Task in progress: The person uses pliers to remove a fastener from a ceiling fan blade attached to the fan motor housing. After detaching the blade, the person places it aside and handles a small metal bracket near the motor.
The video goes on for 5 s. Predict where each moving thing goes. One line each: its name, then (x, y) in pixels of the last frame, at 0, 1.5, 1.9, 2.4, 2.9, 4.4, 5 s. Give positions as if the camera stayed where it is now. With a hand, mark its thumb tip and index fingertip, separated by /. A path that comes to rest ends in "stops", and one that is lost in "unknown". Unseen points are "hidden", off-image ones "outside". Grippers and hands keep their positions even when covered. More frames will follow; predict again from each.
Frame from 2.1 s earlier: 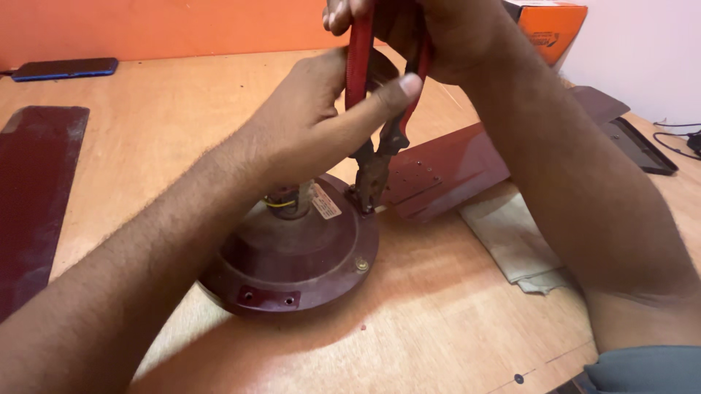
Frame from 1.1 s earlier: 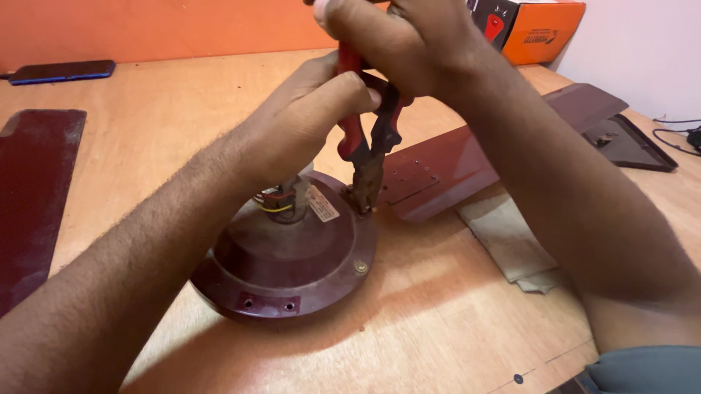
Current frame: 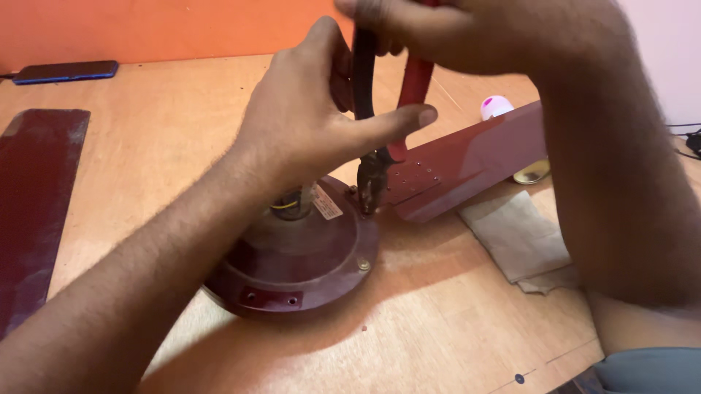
red and black pliers: (381, 134) (375, 131) (369, 118) (378, 133) (384, 134) (364, 123) (363, 120)
left hand: (423, 124)/(356, 71) (415, 148)/(394, 89) (420, 141)/(399, 66) (361, 78)/(354, 71) (371, 73)/(355, 43) (323, 18)/(329, 28) outside/(316, 12)

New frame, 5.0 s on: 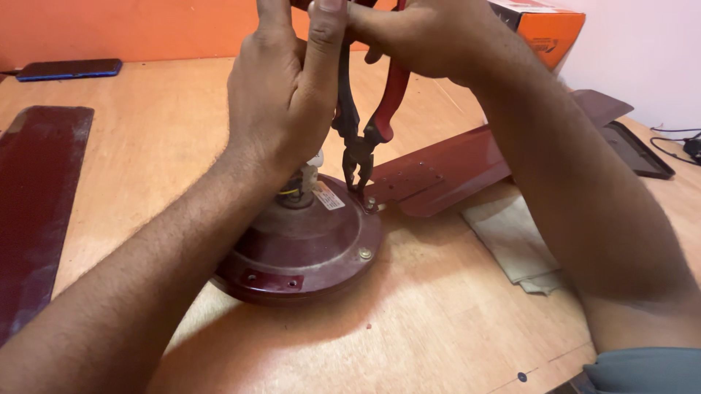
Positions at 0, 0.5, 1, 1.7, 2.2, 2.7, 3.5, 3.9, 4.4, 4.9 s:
left hand: outside/(320, 13) (352, 56)/(342, 71) (339, 41)/(340, 57) (369, 71)/(348, 104) (367, 90)/(367, 85) (370, 82)/(388, 83) (408, 89)/(343, 38) (418, 100)/(335, 38) (413, 99)/(344, 72) (400, 107)/(342, 72)
right hand: (331, 9)/(333, 8) (352, 3)/(350, 26) (327, 24)/(329, 12) (314, 4)/(321, 20) (310, 30)/(319, 12) (343, 12)/(353, 11) (374, 17)/(379, 21) (375, 15)/(344, 11) (386, 36)/(366, 34) (361, 34)/(365, 47)

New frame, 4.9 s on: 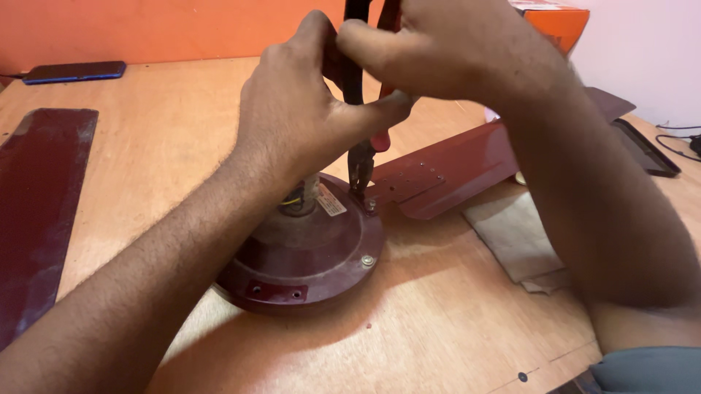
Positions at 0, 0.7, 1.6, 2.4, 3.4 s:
left hand: (399, 107)/(341, 72) (386, 107)/(352, 70) (399, 93)/(349, 69) (404, 100)/(349, 72) (392, 108)/(349, 67)
right hand: (359, 34)/(364, 47) (374, 34)/(393, 46) (377, 5)/(343, 22) (387, 20)/(348, 24) (360, 31)/(372, 57)

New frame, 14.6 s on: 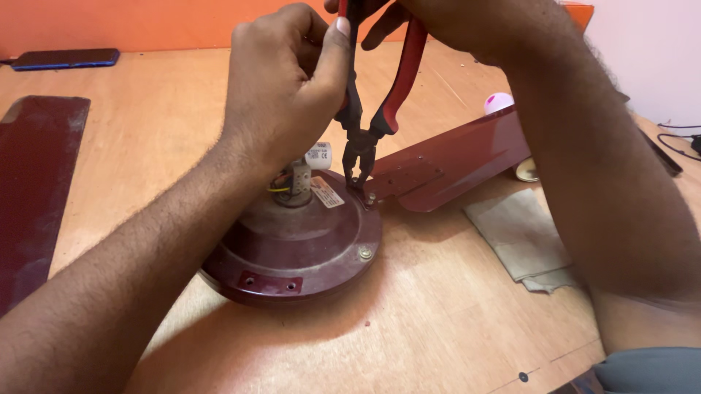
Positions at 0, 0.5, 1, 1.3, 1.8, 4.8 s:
left hand: (341, 23)/(334, 62) (361, 31)/(343, 64) (343, 27)/(342, 61) (342, 29)/(351, 58) (350, 43)/(368, 66) (338, 28)/(346, 37)

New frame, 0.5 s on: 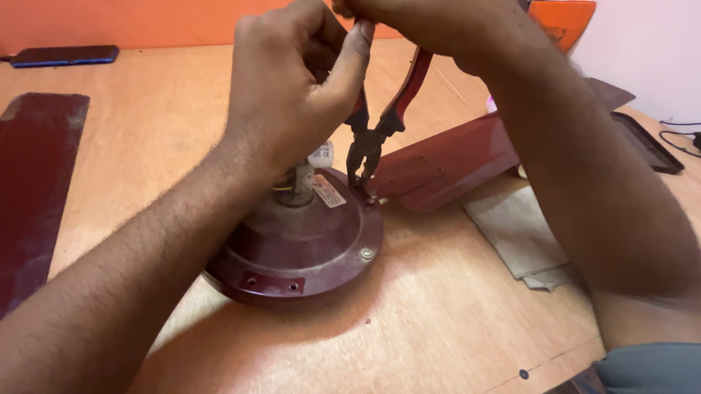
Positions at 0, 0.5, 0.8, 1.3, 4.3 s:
red and black pliers: (376, 113) (369, 115) (371, 119) (369, 123) (364, 103)
left hand: (361, 31)/(342, 64) (342, 27)/(341, 61) (342, 30)/(351, 58) (350, 43)/(368, 66) (337, 29)/(345, 37)
right hand: outside/(352, 14) outside/(365, 8) outside/(346, 9) (315, 22)/(379, 62) unknown

